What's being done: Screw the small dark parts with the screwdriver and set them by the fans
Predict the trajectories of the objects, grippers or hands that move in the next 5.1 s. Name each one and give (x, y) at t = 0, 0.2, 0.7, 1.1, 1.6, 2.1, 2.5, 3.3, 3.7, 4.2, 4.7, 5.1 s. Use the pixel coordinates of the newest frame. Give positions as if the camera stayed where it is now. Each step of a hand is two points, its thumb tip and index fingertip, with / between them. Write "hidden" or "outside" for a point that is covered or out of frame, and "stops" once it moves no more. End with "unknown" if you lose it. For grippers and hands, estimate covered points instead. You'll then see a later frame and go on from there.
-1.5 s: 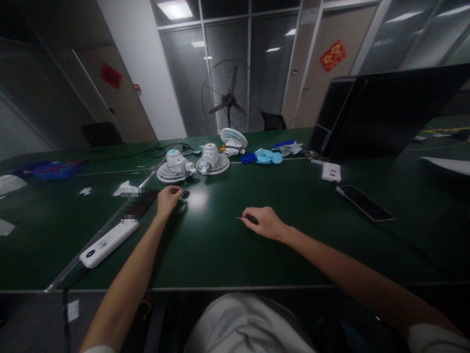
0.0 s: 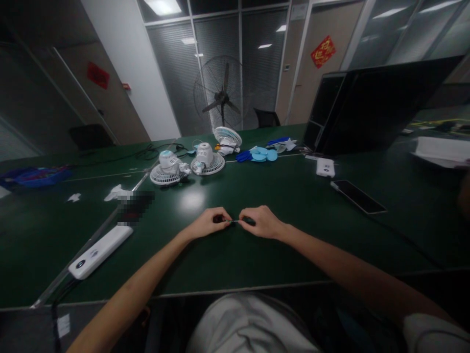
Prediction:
small dark plastic part: (220, 219) (220, 219) (221, 221) (221, 221) (217, 219) (178, 197) (178, 197) (180, 198) (180, 198) (216, 214) (221, 220) (221, 220)
left hand: (230, 224)/(231, 224) (230, 224)/(231, 223) (229, 226)/(231, 224) (229, 227)/(231, 224) (220, 223)/(227, 220) (179, 198)/(181, 194) (176, 198)/(175, 197) (180, 194)/(178, 193) (181, 195)/(179, 193) (220, 218)/(221, 215) (230, 225)/(231, 222) (230, 226)/(231, 222)

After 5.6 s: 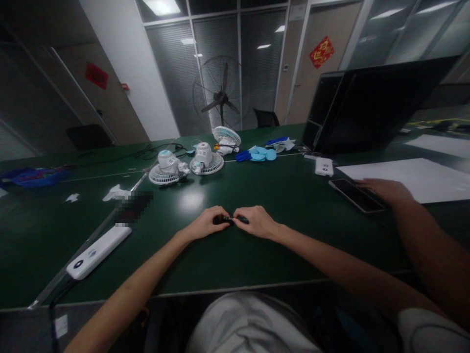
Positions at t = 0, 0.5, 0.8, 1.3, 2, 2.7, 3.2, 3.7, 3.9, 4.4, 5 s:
small black screwdriver: (241, 219) (248, 209) (250, 203) (251, 206) (250, 206) (250, 206) (250, 207) (250, 207) (250, 207) (245, 217) (243, 221)
small dark plastic part: (221, 220) (222, 219) (226, 214) (181, 197) (177, 197) (176, 198) (176, 196) (177, 197) (176, 197) (215, 215) (221, 220)
left hand: (229, 225)/(230, 221) (228, 225)/(230, 214) (229, 221)/(232, 218) (185, 199)/(184, 196) (170, 197)/(172, 192) (175, 194)/(175, 194) (175, 195)/(175, 195) (175, 195)/(176, 194) (177, 195)/(177, 195) (218, 219)/(220, 215) (228, 227)/(230, 223)
right hand: (236, 221)/(235, 221) (241, 208)/(242, 210) (243, 203)/(243, 206) (244, 206)/(243, 208) (243, 206)/(243, 208) (242, 207)/(243, 209) (242, 207)/(243, 209) (242, 207)/(243, 209) (242, 207)/(243, 209) (239, 220)/(238, 219) (237, 224)/(236, 223)

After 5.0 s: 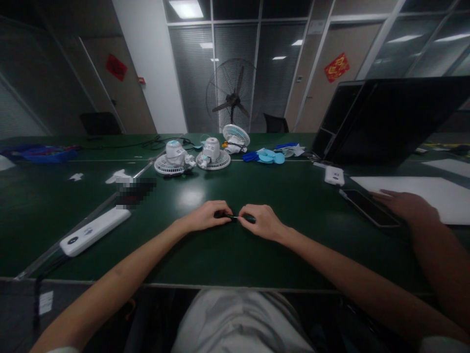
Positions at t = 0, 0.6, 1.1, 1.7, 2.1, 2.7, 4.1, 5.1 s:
small black screwdriver: (247, 218) (250, 209) (252, 207) (253, 207) (253, 209) (252, 209) (251, 209) (246, 218)
small dark plastic part: (223, 215) (223, 212) (229, 222) (181, 187) (180, 188) (180, 188) (180, 187) (222, 215)
left hand: (231, 222)/(233, 218) (229, 220)/(233, 211) (232, 228)/(238, 222) (184, 188)/(182, 186) (173, 187)/(175, 184) (173, 183)/(173, 183) (179, 185)/(180, 183) (230, 222)/(232, 217)
right hand: (241, 220)/(239, 219) (244, 209)/(244, 211) (245, 206)/(246, 208) (245, 208)/(245, 209) (245, 208)/(244, 209) (244, 209)/(244, 211) (244, 209)/(244, 211) (241, 220)/(240, 219)

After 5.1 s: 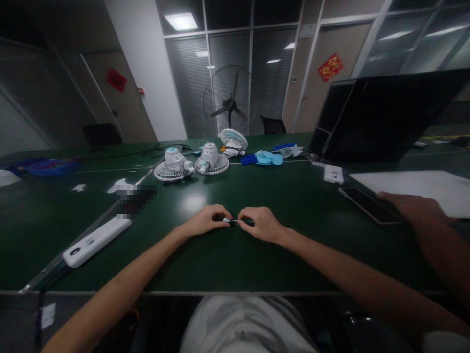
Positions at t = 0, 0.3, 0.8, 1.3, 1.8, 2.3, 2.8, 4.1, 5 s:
small dark plastic part: (222, 219) (224, 220) (220, 215) (207, 203) (177, 191) (177, 193) (177, 192) (220, 215) (221, 218)
left hand: (230, 225)/(232, 221) (232, 228)/(235, 220) (227, 221)/(225, 218) (211, 207)/(214, 202) (178, 191)/(179, 189) (178, 200)/(178, 199) (173, 188)/(173, 188) (227, 224)/(229, 219) (227, 225)/(230, 219)

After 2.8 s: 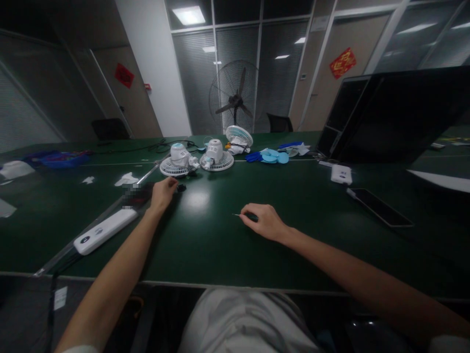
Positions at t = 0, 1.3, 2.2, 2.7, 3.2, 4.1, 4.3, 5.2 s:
small black screwdriver: (248, 216) (248, 217) (249, 216) (247, 219) (256, 205) (254, 208) stops
small dark plastic part: (181, 187) (223, 212) (224, 214) (227, 217) (232, 229) (207, 196) (189, 189) (179, 189)
left hand: (177, 184)/(178, 183) (230, 220)/(232, 216) (230, 221)/(233, 216) (234, 224)/(237, 219) (239, 237)/(244, 232) (210, 199)/(211, 195) (193, 191)/(192, 188) (183, 189)/(184, 188)
right hand: (242, 217)/(241, 217) (242, 218)/(241, 218) (243, 218)/(242, 217) (241, 221)/(240, 220) (247, 204)/(247, 207) (246, 208)/(245, 210) stops

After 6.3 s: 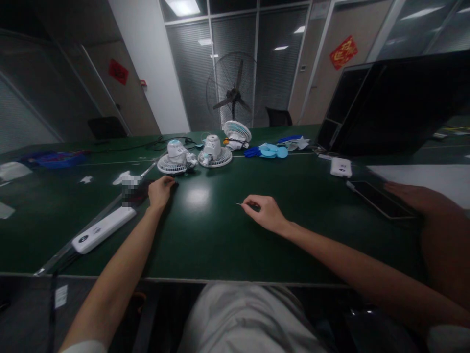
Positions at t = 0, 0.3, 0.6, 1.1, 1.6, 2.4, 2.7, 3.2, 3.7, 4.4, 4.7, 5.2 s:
small dark plastic part: (174, 185) (176, 185) (204, 193) (225, 210) (227, 212) (226, 214) (227, 211) (178, 187) (171, 187) stops
left hand: (174, 182)/(174, 181) (179, 185)/(178, 180) (209, 197)/(211, 186) (230, 217)/(238, 201) (234, 220)/(242, 204) (229, 221)/(241, 205) (232, 217)/(238, 210) (185, 187)/(184, 183) (173, 188)/(169, 186) (166, 192)/(165, 186) (166, 193)/(164, 193) (169, 184)/(168, 184)
right hand: (244, 206)/(244, 208) (244, 206)/(244, 208) (243, 209)/(242, 210) (243, 215)/(242, 215) (242, 215)/(240, 216) (243, 215)/(242, 215) (243, 211)/(242, 211) (243, 212)/(242, 213) stops

